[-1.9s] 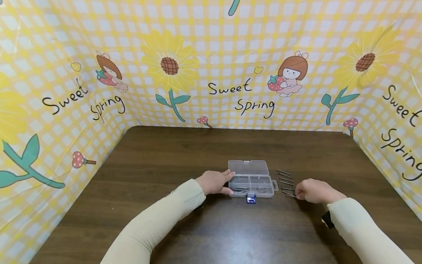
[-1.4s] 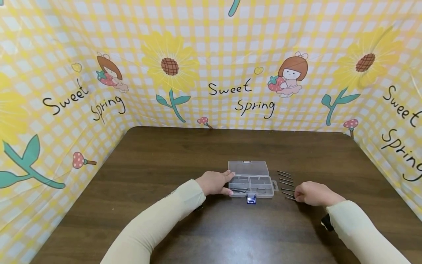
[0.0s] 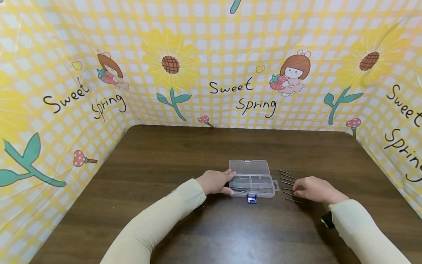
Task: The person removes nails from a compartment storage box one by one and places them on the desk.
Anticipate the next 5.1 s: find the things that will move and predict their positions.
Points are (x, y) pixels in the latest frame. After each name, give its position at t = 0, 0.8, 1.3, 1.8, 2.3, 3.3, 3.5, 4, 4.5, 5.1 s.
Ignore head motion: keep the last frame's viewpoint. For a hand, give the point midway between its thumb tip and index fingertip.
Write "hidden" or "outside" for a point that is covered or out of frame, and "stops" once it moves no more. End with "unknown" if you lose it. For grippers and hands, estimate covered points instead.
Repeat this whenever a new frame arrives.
right hand: (286, 193) (275, 182) (263, 176) (248, 175) (234, 176) (229, 181) (231, 182) (233, 181) (234, 181) (237, 177)

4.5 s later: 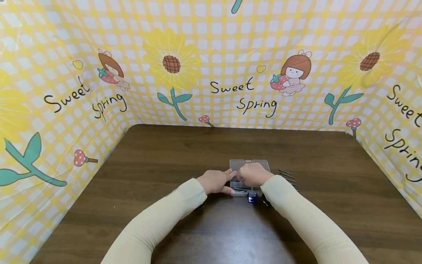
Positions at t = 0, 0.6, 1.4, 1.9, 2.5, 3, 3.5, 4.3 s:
metal nail: hidden (244, 177) (264, 179) (281, 185) (290, 196) (294, 204) stops
right hand: (234, 181) (238, 177) (259, 179) (277, 184) (288, 196) (291, 203) stops

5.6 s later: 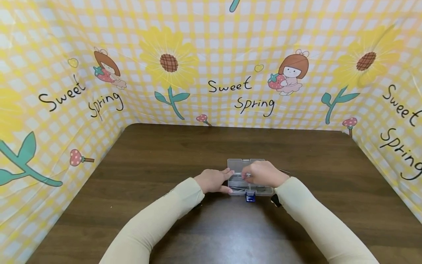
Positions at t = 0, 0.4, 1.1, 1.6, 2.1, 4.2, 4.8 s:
metal nail: hidden hidden hidden hidden (237, 187) (286, 170) (295, 172)
right hand: (238, 179) (232, 183) (233, 187) (232, 188) (232, 187) (282, 171) (290, 173)

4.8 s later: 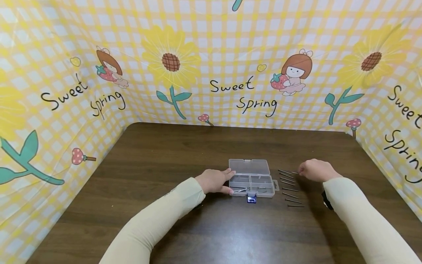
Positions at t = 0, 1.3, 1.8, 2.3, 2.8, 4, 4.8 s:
right hand: (292, 175) (290, 173) (281, 172) (265, 173) (244, 177) (236, 188) (238, 184)

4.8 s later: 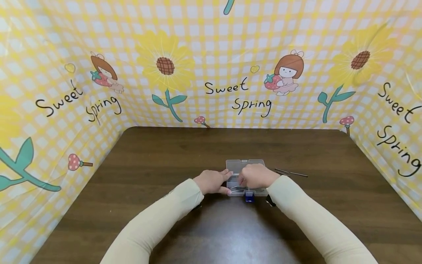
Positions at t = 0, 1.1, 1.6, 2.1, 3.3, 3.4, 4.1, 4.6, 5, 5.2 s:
metal nail: (239, 186) (270, 176) (286, 176) (300, 176) (298, 179) stops
right hand: (235, 184) (265, 176) unknown

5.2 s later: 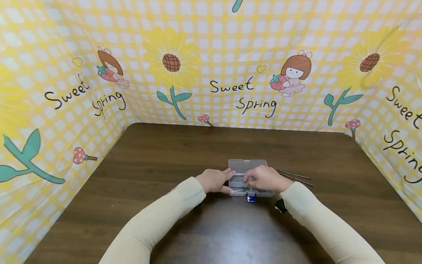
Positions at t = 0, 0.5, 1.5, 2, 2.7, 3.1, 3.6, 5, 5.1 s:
metal nail: (239, 190) (239, 190) (240, 188) (241, 188) (248, 179) (260, 177) (284, 179) (303, 185) (303, 184)
right hand: (239, 182) (237, 187) (240, 184) (238, 189) (242, 181) (259, 177) (281, 179) (300, 188) (300, 188)

